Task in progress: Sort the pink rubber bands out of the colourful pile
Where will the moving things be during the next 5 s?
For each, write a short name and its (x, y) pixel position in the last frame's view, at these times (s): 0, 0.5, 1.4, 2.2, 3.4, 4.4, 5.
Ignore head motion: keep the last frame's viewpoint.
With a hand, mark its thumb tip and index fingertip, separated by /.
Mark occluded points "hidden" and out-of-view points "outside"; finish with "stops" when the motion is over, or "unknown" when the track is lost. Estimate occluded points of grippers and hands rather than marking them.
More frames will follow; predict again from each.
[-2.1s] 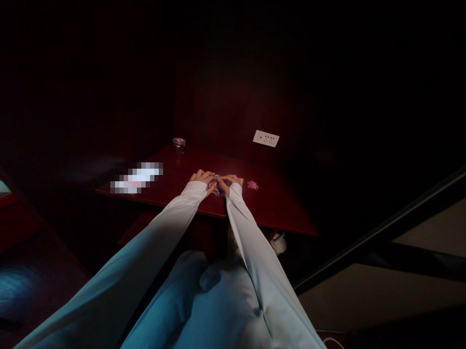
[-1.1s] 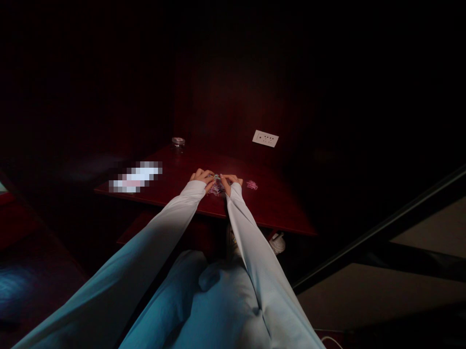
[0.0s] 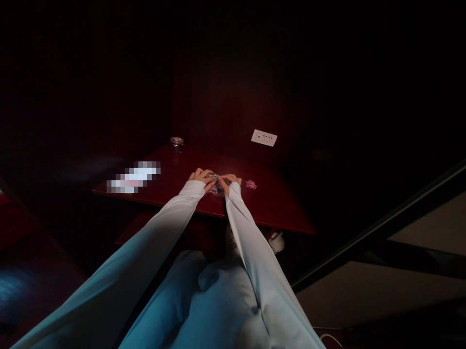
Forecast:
right hand: (218, 176)/(217, 179) (219, 175)/(218, 179) (219, 176)/(218, 179) (217, 177)/(214, 179) (216, 178)/(215, 179) (219, 177)/(218, 181) (230, 174)/(228, 178)

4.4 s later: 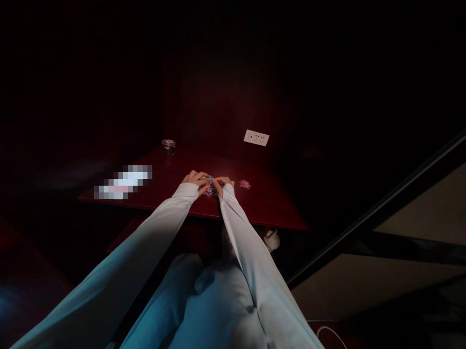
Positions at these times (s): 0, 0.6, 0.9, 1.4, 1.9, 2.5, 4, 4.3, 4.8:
pink rubber band: hidden (221, 178) (226, 178) (230, 179) (215, 179) (216, 180) (247, 182) hidden hidden
left hand: (208, 185)/(210, 186) (208, 186)/(209, 188) (207, 186)/(208, 189) (208, 187)/(208, 189) (208, 184)/(208, 185) (208, 186)/(208, 186) (201, 180)/(200, 177) (198, 179)/(198, 176) (189, 181)/(193, 177)
right hand: (213, 179)/(212, 182) (223, 175)/(222, 178) (230, 175)/(228, 178) (237, 176)/(234, 179) (214, 178)/(214, 181) (216, 178)/(215, 182) (251, 179)/(249, 183) (253, 182)/(252, 181) (221, 188)/(212, 177)

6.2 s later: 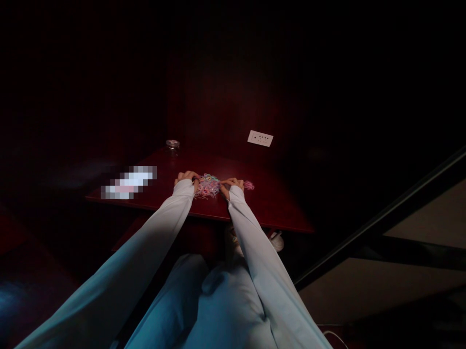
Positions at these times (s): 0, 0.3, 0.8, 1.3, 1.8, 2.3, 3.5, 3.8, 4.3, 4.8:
left hand: (196, 181)/(199, 181) (197, 180)/(200, 180) (202, 182)/(206, 182) (206, 184)/(210, 181) (210, 184)/(210, 184) (206, 181)/(209, 183) (207, 183)/(208, 183) stops

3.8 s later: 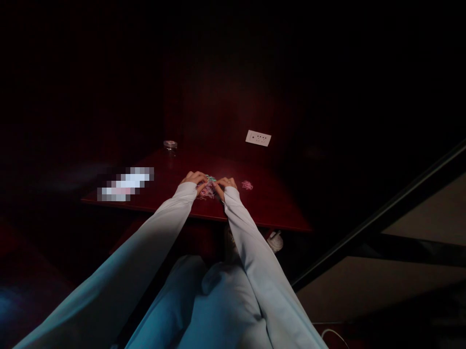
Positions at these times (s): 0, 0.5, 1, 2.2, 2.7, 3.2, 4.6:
pink rubber band: hidden hidden hidden (217, 183) (221, 182) (247, 185) hidden
left hand: (206, 184)/(207, 184) (207, 184)/(208, 184) (207, 185)/(208, 185) (208, 184)/(208, 186) (206, 182)/(207, 183) (203, 183)/(205, 183) (196, 180)/(199, 180)
right hand: (212, 183)/(211, 185) (211, 183)/(212, 186) (215, 182)/(214, 185) (216, 182)/(215, 185) (222, 179)/(221, 183) (252, 183)/(250, 187) (226, 190)/(221, 188)

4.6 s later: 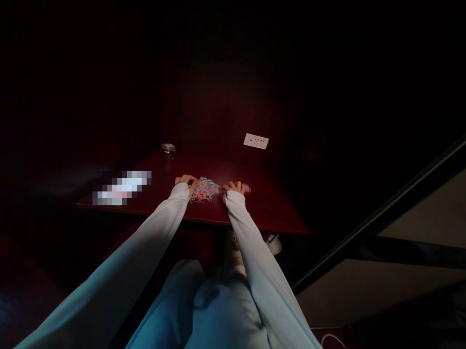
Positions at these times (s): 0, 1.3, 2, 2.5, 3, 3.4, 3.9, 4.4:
right hand: (225, 193)/(219, 191) (216, 194)/(207, 194) (217, 193)/(208, 192) (214, 194)/(207, 195) (216, 194)/(208, 191) stops

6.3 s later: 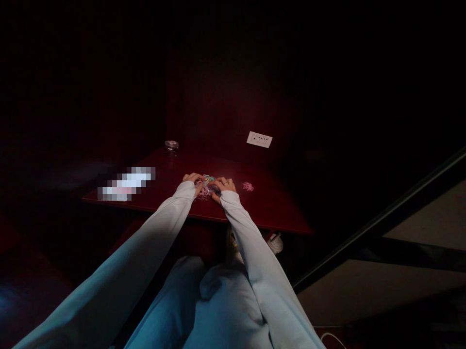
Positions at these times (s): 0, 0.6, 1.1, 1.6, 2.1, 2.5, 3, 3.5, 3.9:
right hand: (212, 193)/(208, 185) (210, 194)/(210, 192) (215, 185)/(215, 187) (218, 183)/(217, 185) (219, 183)/(217, 186) (222, 186)/(218, 193) (216, 190)/(217, 193) (216, 187)/(217, 190) (218, 185)/(218, 188)

